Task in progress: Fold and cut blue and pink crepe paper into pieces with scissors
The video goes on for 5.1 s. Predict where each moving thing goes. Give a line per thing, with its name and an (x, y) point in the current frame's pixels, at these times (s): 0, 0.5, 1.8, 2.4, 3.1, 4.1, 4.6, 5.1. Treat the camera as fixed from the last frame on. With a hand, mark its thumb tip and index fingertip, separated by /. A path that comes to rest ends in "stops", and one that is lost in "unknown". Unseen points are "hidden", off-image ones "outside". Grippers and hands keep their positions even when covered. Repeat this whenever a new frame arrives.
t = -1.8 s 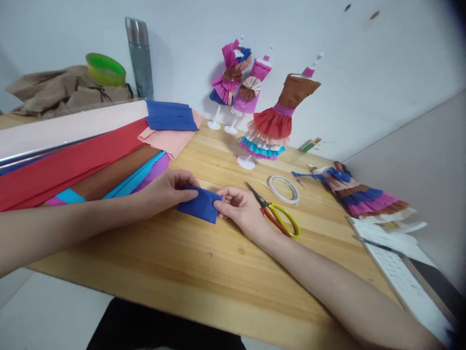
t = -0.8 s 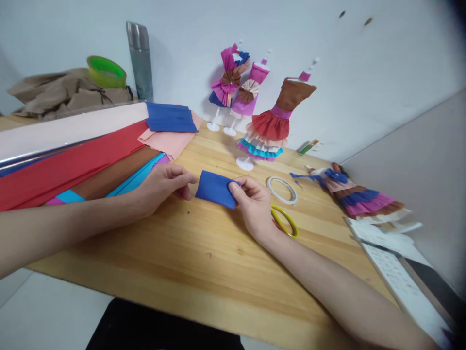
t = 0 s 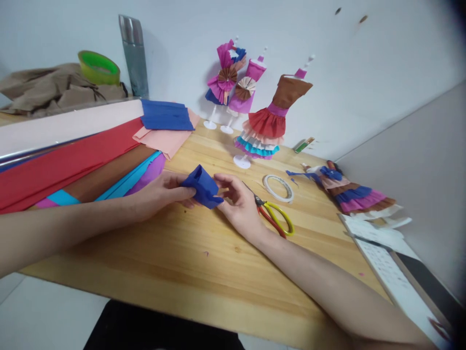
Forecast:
small piece of blue crepe paper: (202, 188) (192, 198) (202, 177) (204, 179) (207, 175) (204, 173) (209, 173) (226, 148)
left hand: (202, 190)/(204, 196) (198, 180)/(197, 191) (185, 152)/(183, 160) (192, 173)/(190, 166) (192, 173)/(192, 162) (187, 157)/(188, 157) (193, 158)/(191, 161) unknown
right hand: (212, 195)/(213, 179) (209, 206)/(209, 174) (228, 179)/(226, 191) (230, 181)/(228, 186) (229, 180)/(228, 184) (226, 177)/(226, 183) (236, 168)/(239, 177) (257, 141)/(258, 153)

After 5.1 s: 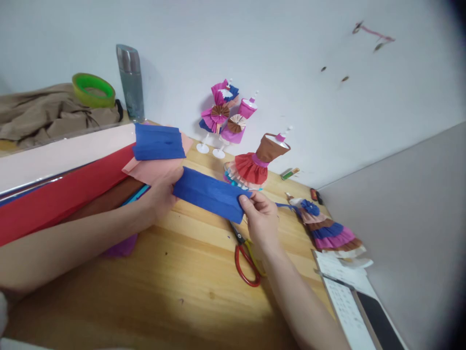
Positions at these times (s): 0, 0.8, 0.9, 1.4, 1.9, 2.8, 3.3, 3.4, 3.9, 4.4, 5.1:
small piece of blue crepe paper: (211, 194) (215, 192) (213, 199) (216, 205) (217, 207) (217, 218) (215, 216) (213, 217) (214, 212) (218, 209) (210, 209)
right hand: (238, 195)/(240, 202) (238, 191)/(241, 194) (232, 195)/(235, 198) (222, 204)/(229, 208) (223, 202)/(229, 206) (232, 208)/(229, 204) (225, 202)/(219, 199) (219, 206)/(218, 205) (226, 209)/(221, 193) (222, 200)/(225, 206) (216, 202)/(215, 200)

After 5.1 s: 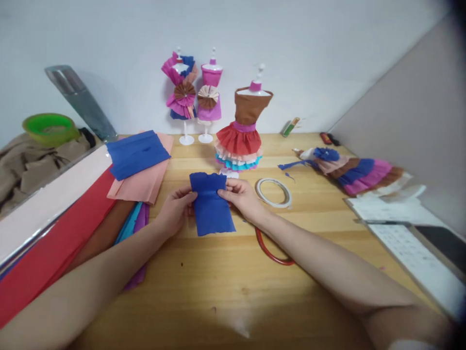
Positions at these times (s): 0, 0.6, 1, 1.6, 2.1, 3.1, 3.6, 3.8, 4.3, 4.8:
small piece of blue crepe paper: (211, 203) (215, 214) (213, 226) (219, 220) (217, 213) (226, 219) (220, 224) (219, 227) (223, 221) (219, 211)
left hand: (203, 194)/(203, 191) (202, 189)/(205, 195) (213, 204)/(209, 209) (213, 201)/(208, 208) (211, 196)/(206, 204) (219, 208)/(218, 204) (218, 208)/(215, 197) (217, 207)/(214, 206) (218, 207)/(213, 213) (214, 201)/(211, 209)
right hand: (214, 194)/(214, 192) (223, 198)/(216, 196) (212, 204)/(211, 199) (217, 199)/(220, 197) (216, 198)/(219, 191) (232, 209)/(226, 208) (230, 217)/(226, 208) (227, 212)/(227, 212) (240, 204)/(240, 213) (228, 215)/(236, 219)

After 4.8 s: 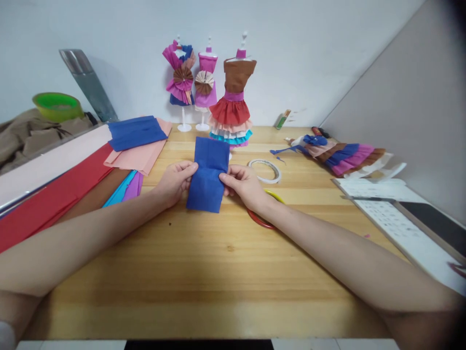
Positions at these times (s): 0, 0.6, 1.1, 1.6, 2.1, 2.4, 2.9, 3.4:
small piece of blue crepe paper: (208, 175) (217, 181) (214, 173) (212, 167) (211, 169) (212, 174) (202, 178) (194, 177)
left hand: (204, 165)/(201, 175) (213, 175)/(217, 179) (198, 167)/(202, 163) (188, 158)/(193, 153) (189, 158)/(194, 154) (191, 159)/(196, 156) (195, 163)/(198, 160) (190, 160)/(195, 161)
right hand: (215, 174)/(224, 184) (221, 171)/(230, 185) (230, 166)/(232, 170) (232, 167)/(235, 170) (240, 160)/(242, 161) (247, 156)/(236, 145) (215, 186)/(214, 157) (215, 191)/(203, 187)

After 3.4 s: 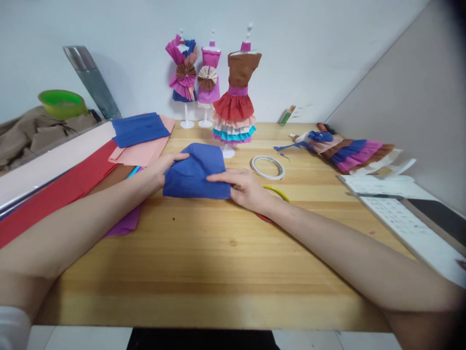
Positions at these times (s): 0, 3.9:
small piece of blue crepe paper: (197, 173) (213, 169)
left hand: (193, 156)/(197, 157) (201, 168)/(194, 143)
right hand: (218, 187)/(206, 183) (232, 156)/(235, 153)

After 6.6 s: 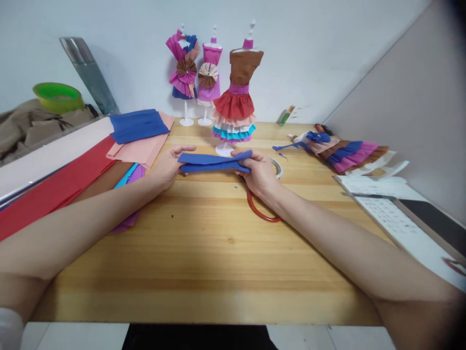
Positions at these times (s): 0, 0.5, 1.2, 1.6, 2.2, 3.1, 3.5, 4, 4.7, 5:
small piece of blue crepe paper: (215, 162) (214, 161) (213, 143) (223, 156) (218, 172) (210, 180) (213, 182) (214, 188) (214, 172) (213, 170)
left hand: (197, 159)/(196, 150) (192, 155)/(195, 151) (187, 149)/(191, 142) (185, 148)/(194, 160) (220, 168)/(208, 184) (215, 160)/(205, 181) (208, 154)/(199, 178) (193, 139)/(208, 157) (214, 168)/(215, 171) (208, 164)/(203, 176)
right hand: (238, 162)/(240, 158) (240, 157)/(245, 154) (259, 139)/(243, 141) (231, 156)/(226, 166) (215, 164)/(212, 173) (214, 166)/(226, 185) (213, 171)/(223, 181) (216, 180)/(224, 187) (219, 161)/(225, 175) (224, 159)/(229, 174)

